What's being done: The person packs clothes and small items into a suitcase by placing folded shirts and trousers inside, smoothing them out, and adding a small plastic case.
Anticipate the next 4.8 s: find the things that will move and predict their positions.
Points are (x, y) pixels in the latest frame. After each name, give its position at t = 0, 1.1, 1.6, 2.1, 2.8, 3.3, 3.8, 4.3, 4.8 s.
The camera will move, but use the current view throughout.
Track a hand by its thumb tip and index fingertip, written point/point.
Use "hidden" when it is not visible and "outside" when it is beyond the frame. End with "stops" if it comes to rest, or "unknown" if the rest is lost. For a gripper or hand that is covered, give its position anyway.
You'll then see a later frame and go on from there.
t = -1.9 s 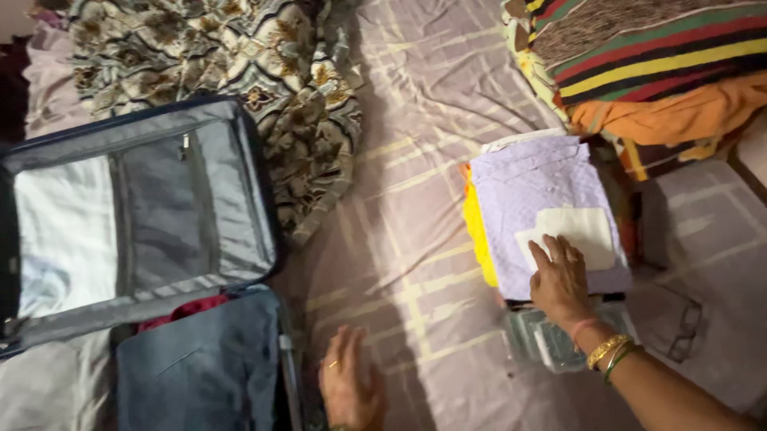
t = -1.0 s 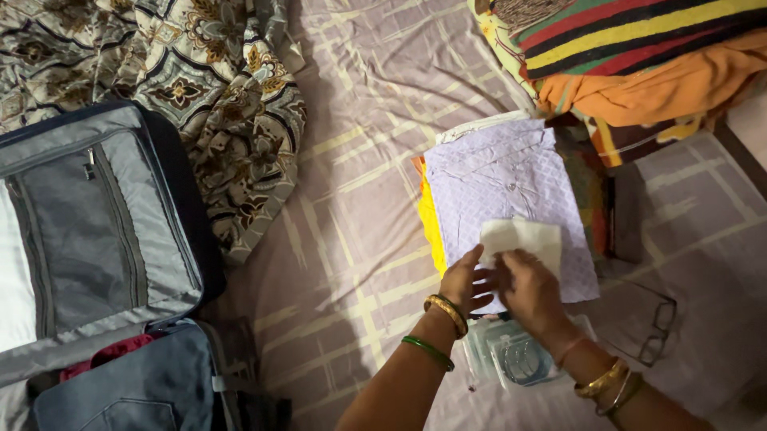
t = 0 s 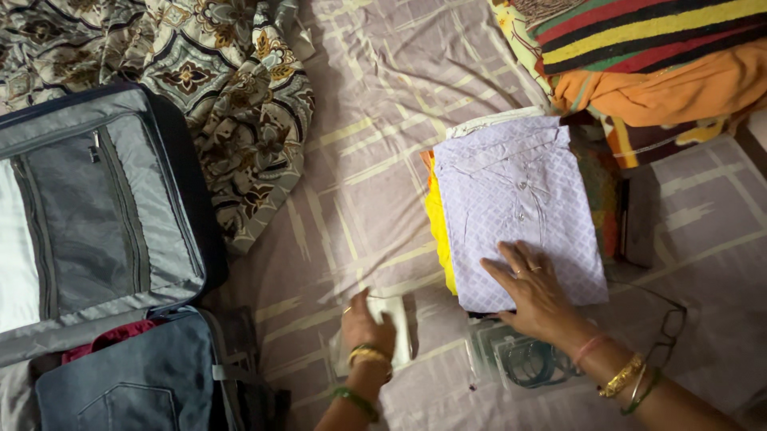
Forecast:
folded lavender shirt: (519, 215) (519, 215) (536, 199) (525, 199) (531, 195) (536, 219) (514, 271) (499, 309) (433, 365)
left hand: (383, 314)/(367, 292) (469, 265)/(475, 271) (454, 249)/(490, 263) (458, 218)/(506, 232) (472, 255)/(448, 234) (497, 230)/(502, 242) (468, 287)/(479, 290) (441, 297)/(441, 289) (364, 355)/(364, 329)
right hand: (499, 315)/(481, 259) (522, 298)/(499, 254) (532, 267)/(522, 242) (536, 281)/(527, 267) (569, 249)/(558, 240) (534, 290)/(513, 284) (574, 253)/(566, 261) (542, 309)/(543, 273) (481, 356)/(483, 305)

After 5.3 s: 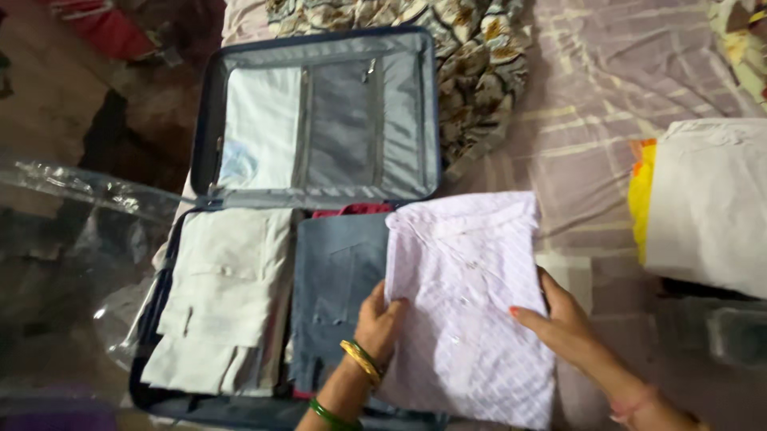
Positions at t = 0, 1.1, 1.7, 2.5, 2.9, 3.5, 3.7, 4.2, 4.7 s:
folded lavender shirt: (467, 309) (338, 303) (334, 298) (339, 287) stops
left hand: (403, 301)/(408, 280) (302, 270)/(299, 245) (302, 203)/(298, 202) (314, 207)/(313, 190) (309, 194)/(307, 199) (337, 285)/(320, 252) (345, 285)/(329, 252) (361, 281)/(344, 247) (373, 288)/(358, 255)
right hand: (514, 311)/(521, 270) (367, 299)/(360, 272) (342, 240)/(345, 222) (331, 212)/(336, 187) (332, 212)/(337, 188) (339, 212)/(340, 189) (345, 215)/(347, 189) (365, 252)/(365, 221) (397, 281)/(395, 250)

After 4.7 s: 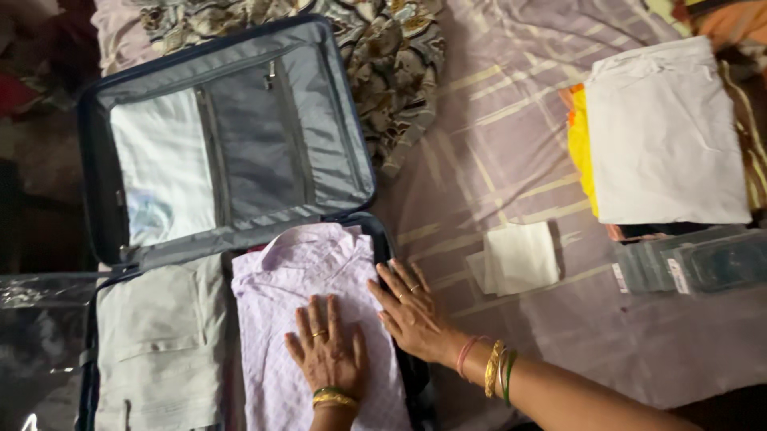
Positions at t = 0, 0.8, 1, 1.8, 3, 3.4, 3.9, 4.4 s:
left hand: (356, 328)/(330, 296) (262, 318)/(235, 309) (252, 325)/(255, 337) (281, 300)/(248, 282) (296, 287)/(266, 259) (314, 306)/(283, 280) (344, 338)/(314, 305) (361, 332)/(323, 306)
right hand: (380, 315)/(369, 281) (367, 321)/(367, 280) (352, 317)/(364, 273) (345, 315)/(355, 271) (317, 292)/(317, 252) (322, 292)/(323, 252) (344, 305)/(341, 269) (422, 320)/(410, 284)

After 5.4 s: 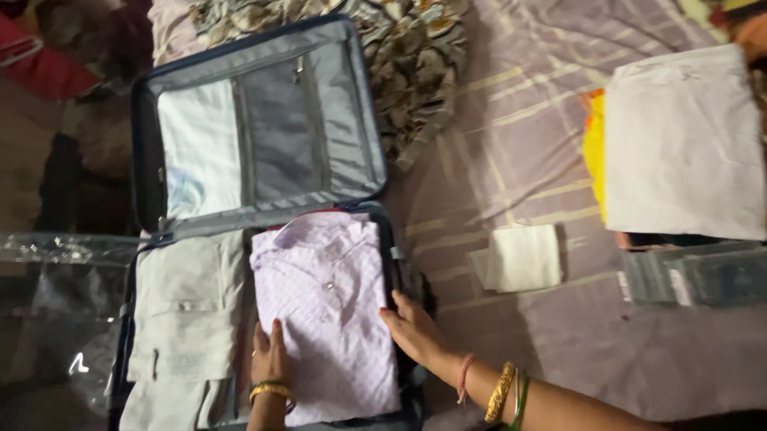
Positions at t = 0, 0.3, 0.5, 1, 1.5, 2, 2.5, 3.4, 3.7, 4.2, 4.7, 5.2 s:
folded lavender shirt: (326, 317) (327, 317) (326, 323) (329, 317) (335, 314) (335, 315) (334, 326) (308, 297) stops
clear plastic case with bangles: (723, 278) (723, 278) (723, 278) (723, 278) (723, 278) (723, 278) (723, 278) (723, 278) (723, 278) (723, 278) (742, 279) (727, 284)
left hand: (277, 322)/(259, 323) (271, 318)/(280, 345) (263, 320)/(274, 351) (237, 303)/(271, 322) (245, 298)/(262, 295) (250, 280)/(280, 293) (255, 341)/(281, 351) (319, 283)/(291, 251) (327, 283)/(297, 255) (476, 309)/(467, 264) (648, 324)/(635, 296) (714, 305)/(683, 276)
right hand: (381, 310)/(393, 292) (367, 300)/(385, 306) (368, 291)/(380, 290) (372, 292)/(387, 290) (373, 292)/(388, 291) (370, 289)/(393, 291) (365, 298)/(389, 297) (402, 320)/(411, 294) (428, 310)/(430, 288) (561, 281)/(563, 266) (738, 280)/(735, 270) outside

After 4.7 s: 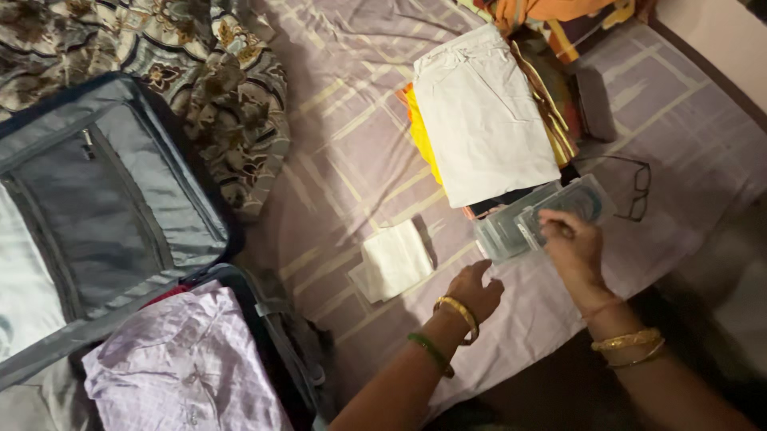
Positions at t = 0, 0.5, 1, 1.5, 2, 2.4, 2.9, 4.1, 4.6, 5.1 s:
clear plastic case with bangles: (563, 211) (562, 214) (525, 238) (392, 315) outside outside outside outside outside outside
left hand: (499, 285)/(487, 262) (539, 248)/(516, 230) (503, 258)/(479, 244) (369, 337)/(340, 319) outside outside outside outside outside outside
right hand: (549, 221)/(544, 213) (581, 210)/(601, 193) (564, 240)/(569, 235) (450, 300)/(453, 293) outside/(268, 399) outside outside outside outside outside

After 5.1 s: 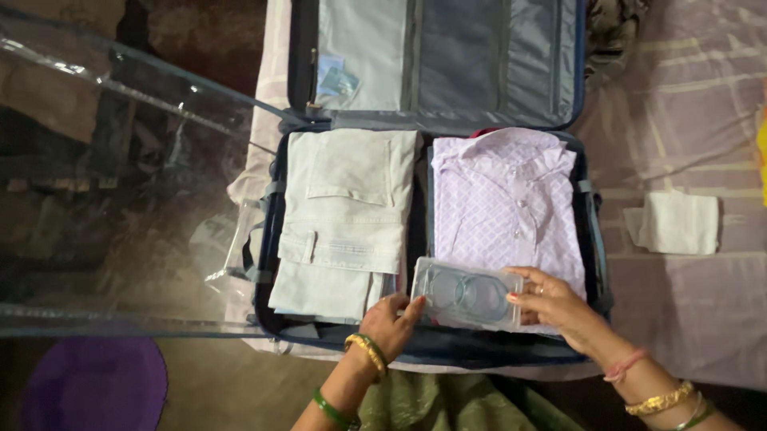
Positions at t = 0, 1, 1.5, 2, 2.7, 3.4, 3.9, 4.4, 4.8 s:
clear plastic case with bangles: (467, 295) (653, 222) (600, 240) (618, 229) stops
left hand: (420, 298)/(410, 310) (472, 255)/(433, 235) (469, 253)/(432, 231) (433, 257)/(409, 249) (444, 240)/(419, 255) (452, 259)/(418, 261) (457, 272)/(427, 274) (444, 253)/(445, 271) (440, 286)/(458, 294)
right hand: (511, 298)/(502, 275) (681, 254)/(679, 244) (625, 273)/(624, 264) (573, 237)/(568, 228) (566, 215)/(561, 226) (486, 290)/(496, 235) (495, 325)/(479, 262) (503, 309)/(490, 258) (509, 283)/(505, 249)

